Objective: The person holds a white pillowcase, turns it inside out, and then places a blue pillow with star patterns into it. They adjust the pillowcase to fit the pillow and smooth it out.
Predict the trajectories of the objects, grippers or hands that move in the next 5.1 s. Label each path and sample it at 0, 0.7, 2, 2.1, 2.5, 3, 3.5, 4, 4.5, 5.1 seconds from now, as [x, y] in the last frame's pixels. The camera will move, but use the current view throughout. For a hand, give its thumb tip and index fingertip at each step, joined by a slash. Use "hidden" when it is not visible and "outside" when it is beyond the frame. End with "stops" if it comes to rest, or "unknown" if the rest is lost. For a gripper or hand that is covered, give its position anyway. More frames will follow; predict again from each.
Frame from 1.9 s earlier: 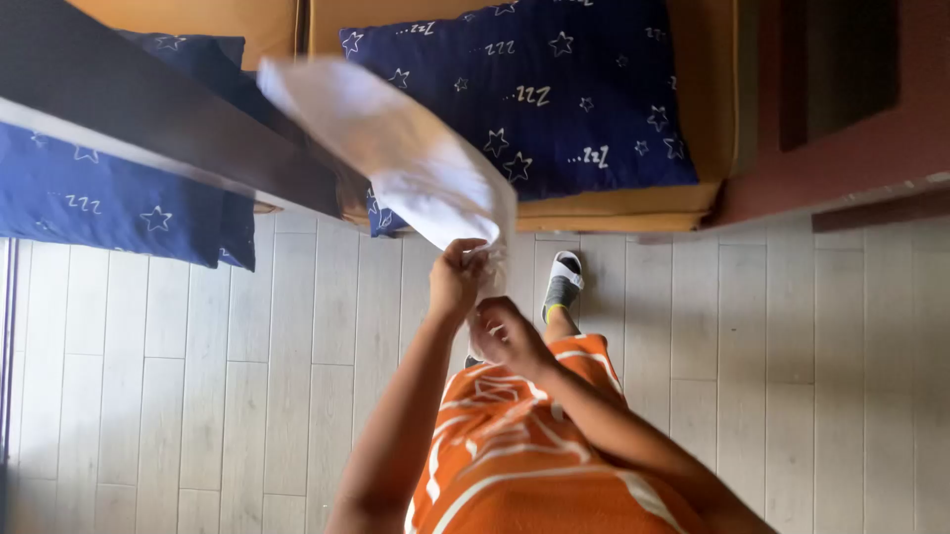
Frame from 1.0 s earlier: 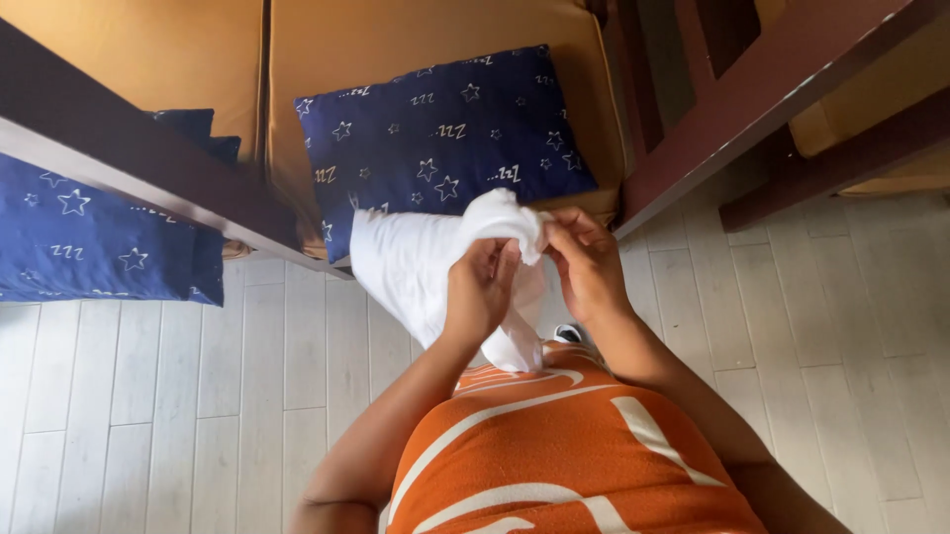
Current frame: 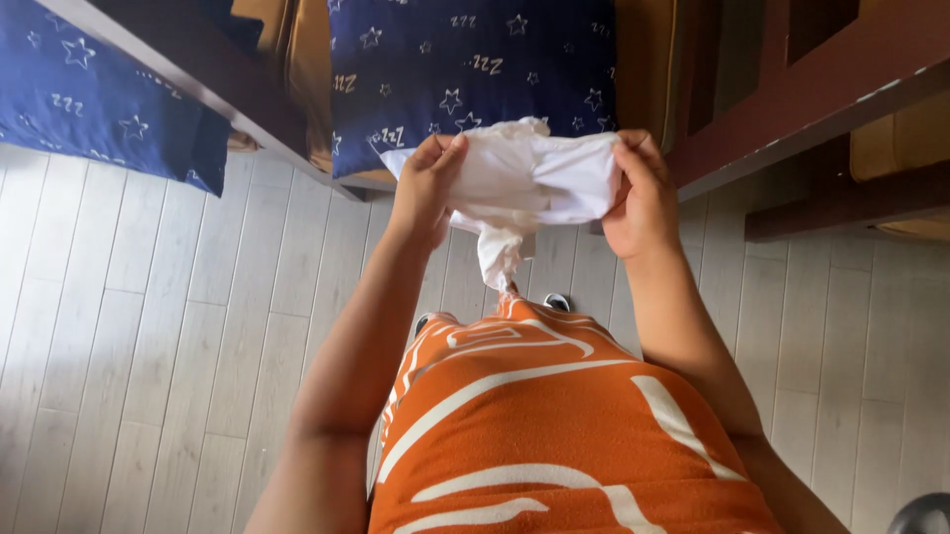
white pillowcase: [508, 185] [456, 185] [439, 245] [434, 250] [442, 253] [506, 213] [441, 216] [439, 249] [485, 203] [446, 194]
left hand: [458, 138]/[465, 149] [488, 206]/[503, 195] [522, 238]/[522, 225] [538, 246]/[535, 228] [534, 236]/[521, 234] [532, 226]/[538, 229] [514, 218]/[524, 222] [524, 221]/[528, 225] [527, 211]/[536, 216] [518, 202]/[515, 204]
right hand: [620, 147]/[618, 142] [544, 160]/[556, 133] [554, 244]/[567, 206] [549, 246]/[561, 212] [554, 239]/[564, 218] [557, 223]/[560, 216] [545, 222]/[539, 235] [546, 208]/[554, 214] [552, 196]/[555, 201] [543, 175]/[528, 185]

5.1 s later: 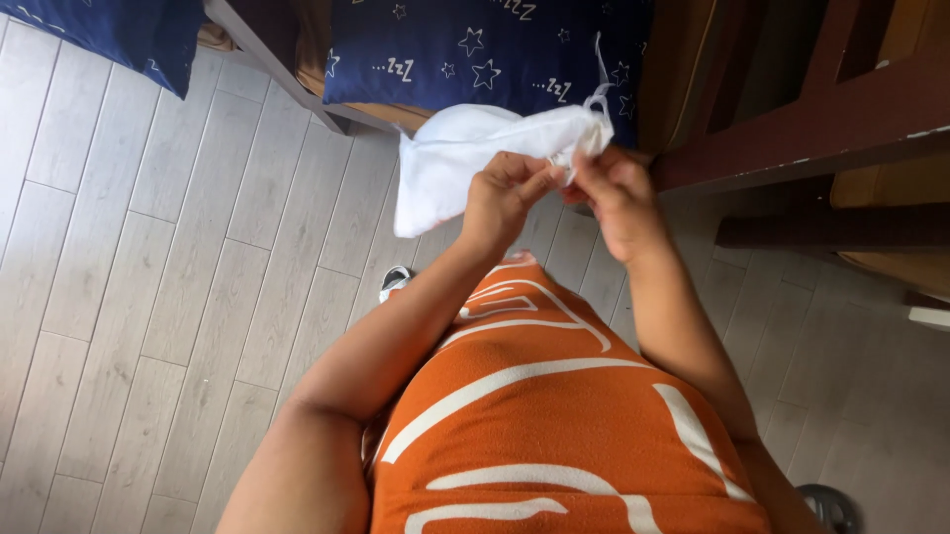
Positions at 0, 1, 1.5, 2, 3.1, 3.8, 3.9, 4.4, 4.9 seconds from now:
white pillowcase: [478, 148] [505, 127] [548, 149] [522, 131] [551, 137] [527, 147] [512, 151] [481, 208] [488, 205]
left hand: [555, 172]/[549, 174] [564, 171]/[548, 146] [518, 173]/[525, 158] [615, 163]/[592, 145] [545, 173]/[541, 195] [484, 198]/[474, 206] [491, 195]/[479, 202] [423, 204]/[433, 179] [388, 215]/[389, 192]
right hand: [594, 149]/[572, 156] [624, 128]/[616, 120] [640, 143]/[646, 125] [627, 117]/[630, 119] [653, 98]/[651, 103] [689, 107]/[695, 107] [662, 112]/[725, 90] [538, 177]/[539, 185] [536, 193]/[549, 199]

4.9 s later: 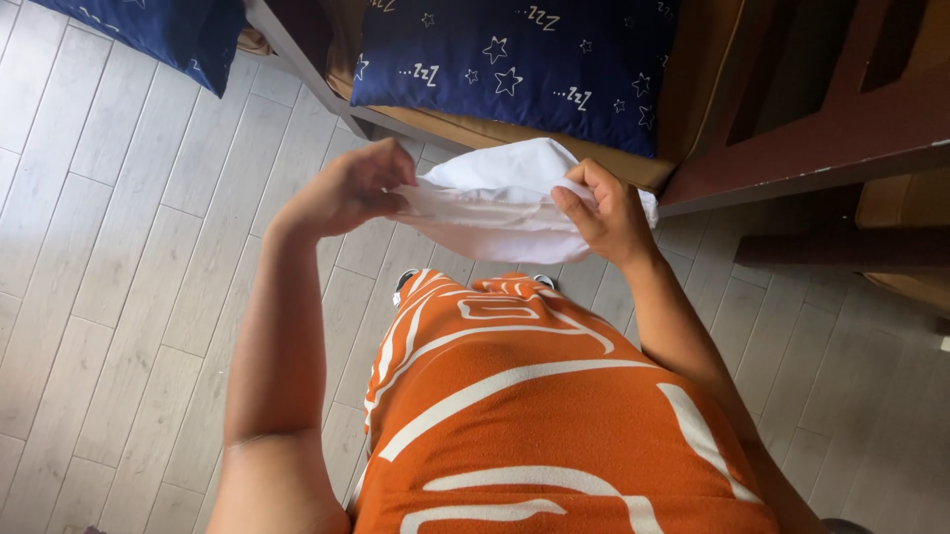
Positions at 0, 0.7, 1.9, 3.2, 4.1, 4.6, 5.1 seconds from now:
white pillowcase: [508, 202] [505, 236] [569, 186] [526, 222] [497, 225] [509, 227] [510, 225]
left hand: [410, 207]/[412, 185] [514, 251]/[521, 214] [453, 200]/[453, 188] [535, 200]/[499, 187] [477, 186]/[480, 167] [502, 219]/[482, 172] [521, 187]/[522, 162]
right hand: [555, 191]/[567, 198] [527, 231]/[526, 230] [659, 216]/[655, 204] [550, 183]/[540, 174] [552, 191]/[546, 180] [551, 185]/[544, 176] [533, 200]/[534, 183]

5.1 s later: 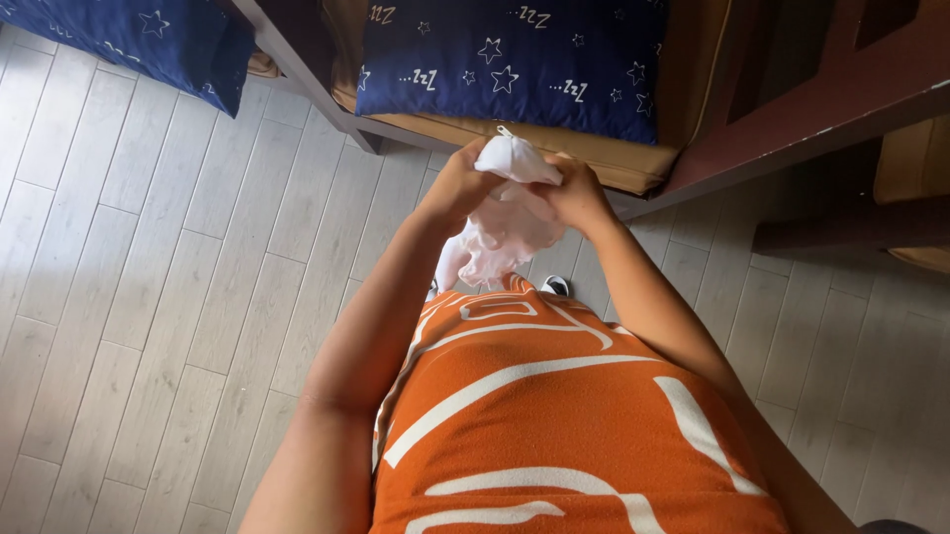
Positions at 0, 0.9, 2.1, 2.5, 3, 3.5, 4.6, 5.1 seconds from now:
white pillowcase: [508, 211] [497, 202] [495, 216] [486, 215] [491, 216] [495, 208] [502, 209] [508, 221]
left hand: [514, 170]/[514, 147] [501, 200]/[487, 169] [488, 175]/[487, 163] [471, 181]/[466, 155] [467, 181]/[465, 159] [473, 182]/[472, 164] [497, 191]/[510, 153] [508, 188]/[523, 181]
right hand: [529, 185]/[529, 169] [554, 170]/[556, 157] [520, 204]/[532, 198] [505, 202]/[511, 176] [511, 198]/[511, 186] [521, 192]/[514, 176] [523, 194]/[521, 167] [530, 209]/[500, 198]

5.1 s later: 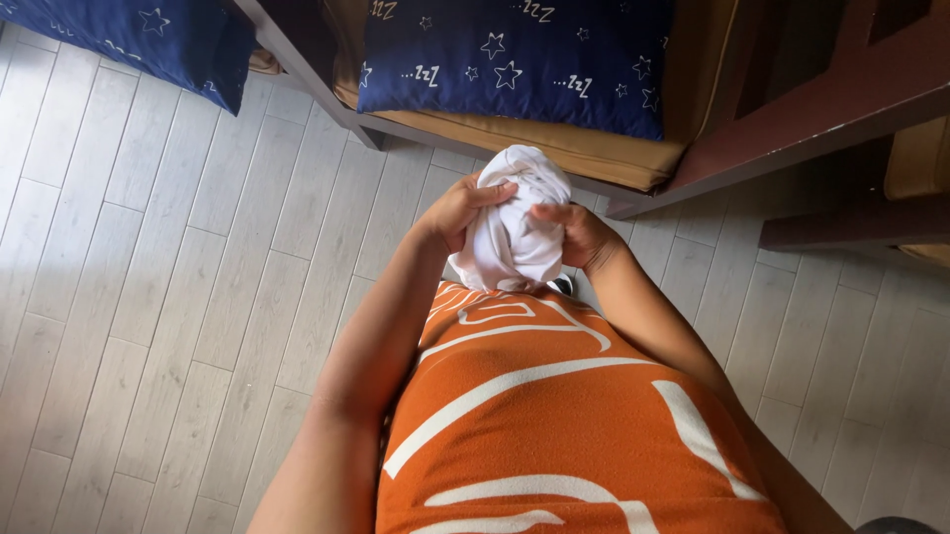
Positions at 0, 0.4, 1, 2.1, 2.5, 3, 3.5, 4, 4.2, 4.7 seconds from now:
white pillowcase: [512, 220] [527, 223] [485, 161] [499, 206] [540, 185] stops
left hand: [512, 186]/[527, 179] [526, 243]/[529, 123] [557, 239]/[544, 200] [541, 166]/[526, 172] [485, 214]/[502, 173] [478, 206]/[483, 193] [486, 182]/[497, 169] [502, 157]/[511, 157] [523, 212]/[532, 178] [529, 213]/[537, 192]
right hand: [535, 208]/[504, 196] [535, 210]/[513, 200] [530, 163]/[531, 149] [529, 189]/[535, 161] [607, 167]/[585, 126] [626, 153]/[603, 125] [629, 159]/[599, 130] [601, 168]/[577, 154] [594, 168]/[573, 155] [580, 167]/[561, 153]

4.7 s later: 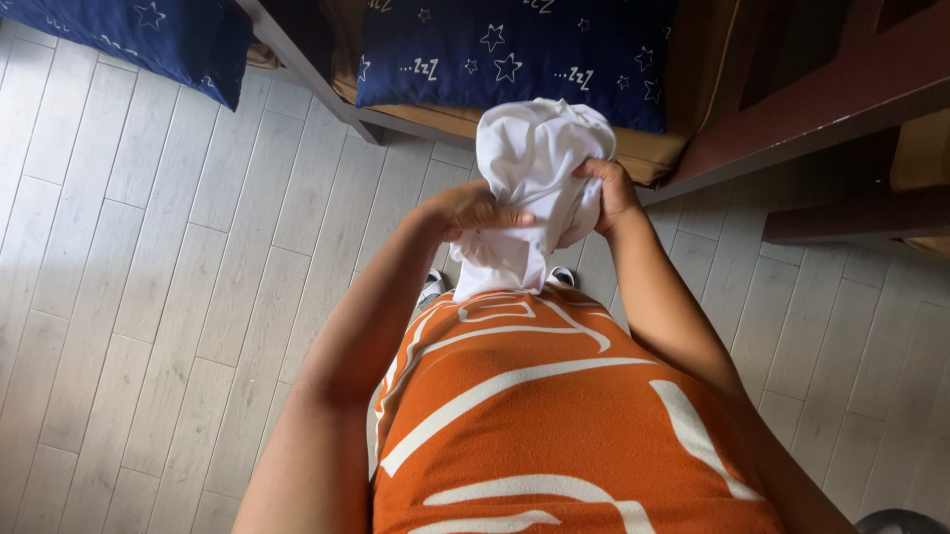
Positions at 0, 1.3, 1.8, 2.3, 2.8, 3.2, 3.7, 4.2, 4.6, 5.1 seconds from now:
white pillowcase: [537, 185] [517, 183] [501, 167] [510, 177] [522, 181] [519, 193] [511, 195] [519, 198] [516, 186] [520, 196]
left hand: [530, 214]/[538, 191] [510, 201]/[522, 144] [501, 216]/[510, 203] [497, 142]/[517, 138] [512, 191]/[528, 158] [529, 229]/[536, 197] [514, 195]/[532, 174] [522, 226]/[531, 206] [533, 220]/[546, 180] [531, 212]/[540, 172]
right hand: [582, 165]/[563, 151] [546, 190]/[539, 172] [525, 170]/[533, 158] [544, 186]/[538, 164] [549, 183]/[544, 169] [537, 191]/[532, 178] [540, 204]/[526, 183] [538, 212]/[532, 186] [544, 197]/[545, 178] [554, 223]/[542, 197]

